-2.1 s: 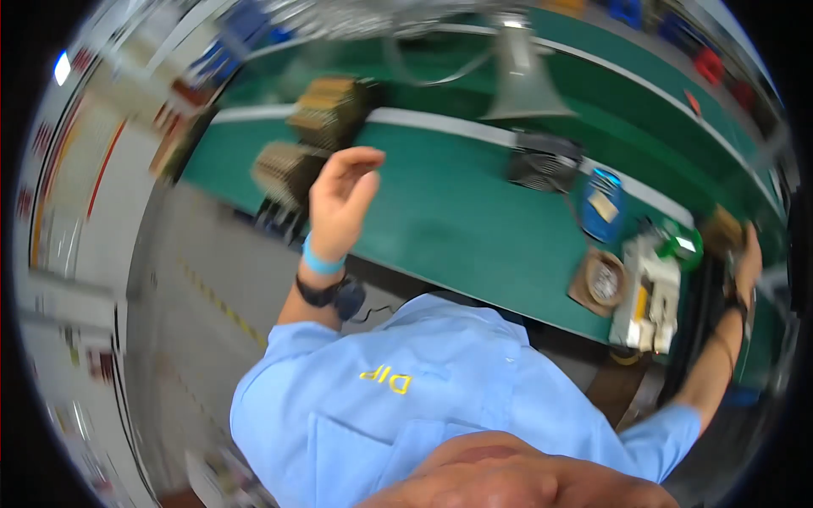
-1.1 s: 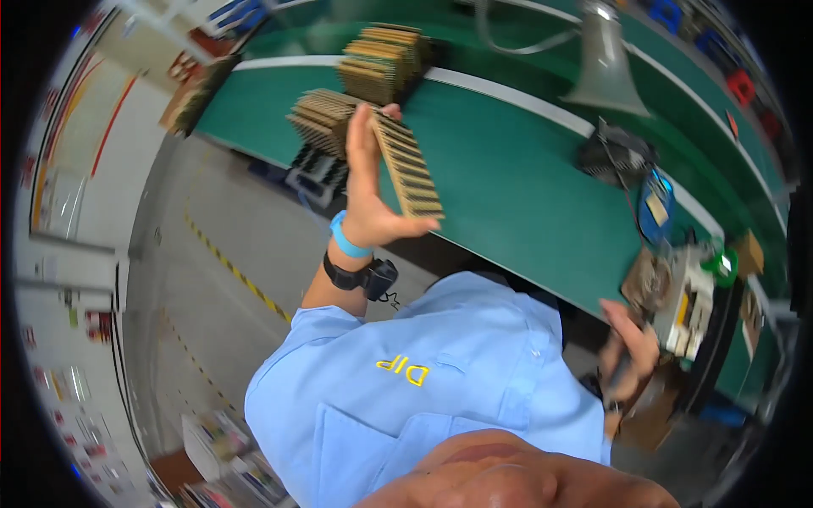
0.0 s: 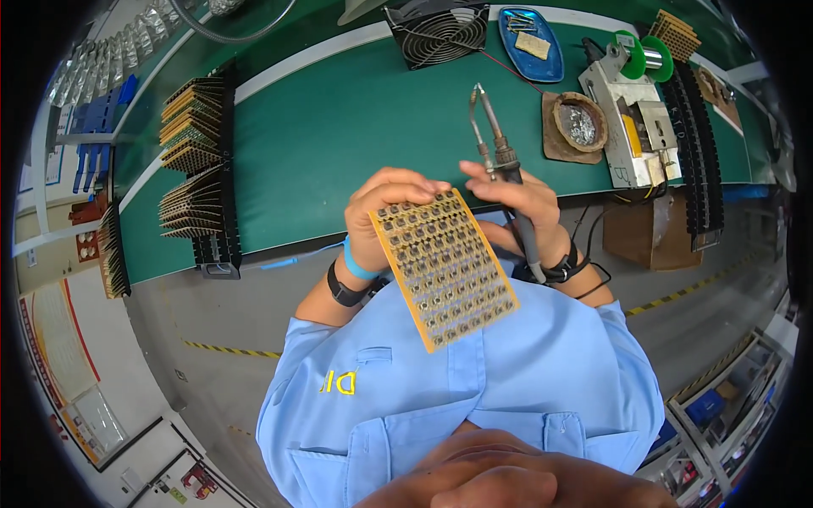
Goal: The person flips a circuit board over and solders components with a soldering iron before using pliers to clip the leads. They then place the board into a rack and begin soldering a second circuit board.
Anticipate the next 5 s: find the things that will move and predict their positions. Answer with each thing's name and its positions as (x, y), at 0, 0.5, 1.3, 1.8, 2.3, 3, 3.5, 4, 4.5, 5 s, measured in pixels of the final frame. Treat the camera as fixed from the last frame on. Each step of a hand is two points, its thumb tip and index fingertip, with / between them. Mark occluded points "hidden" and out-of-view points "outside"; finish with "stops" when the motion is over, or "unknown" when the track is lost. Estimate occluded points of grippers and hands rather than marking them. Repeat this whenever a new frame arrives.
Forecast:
yellow circuit board with black switches: (443, 265) (471, 263) (470, 269) (474, 269) (474, 259) (467, 259) (470, 265) (474, 259) (474, 246) (469, 250)
soldering iron with feed tube: (508, 171) (534, 187) (528, 187) (535, 185) (528, 179) stops
left hand: (435, 211)/(426, 190) (420, 214)/(409, 198) (427, 221)/(411, 216) (431, 223)/(412, 221) (429, 218)/(411, 213) (426, 216)/(407, 215) (421, 217)/(410, 217) (424, 214)/(409, 214) (424, 207)/(415, 203) (425, 211)/(411, 206)
right hand: (471, 226)/(485, 190) (496, 227)/(508, 213) (493, 230)/(501, 210) (488, 226)/(506, 209) (491, 221)/(503, 204) (489, 220)/(505, 202) (488, 222)/(505, 205) (488, 219)/(504, 200) (486, 210)/(499, 194) (487, 218)/(501, 202)

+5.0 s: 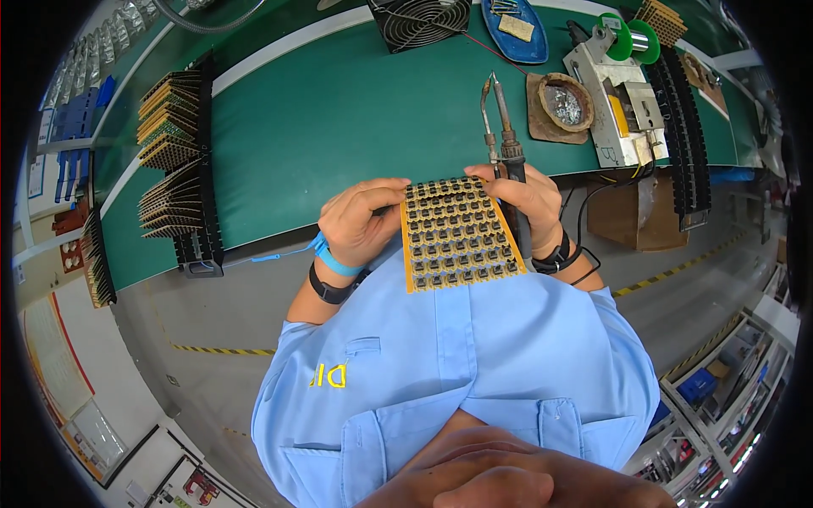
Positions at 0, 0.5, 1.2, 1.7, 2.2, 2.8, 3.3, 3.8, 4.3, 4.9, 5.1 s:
yellow circuit board with black switches: (459, 232) (452, 232) (450, 225) (451, 224) (449, 221) (448, 214) (449, 214) (446, 217) (447, 218) (446, 209) (446, 210)

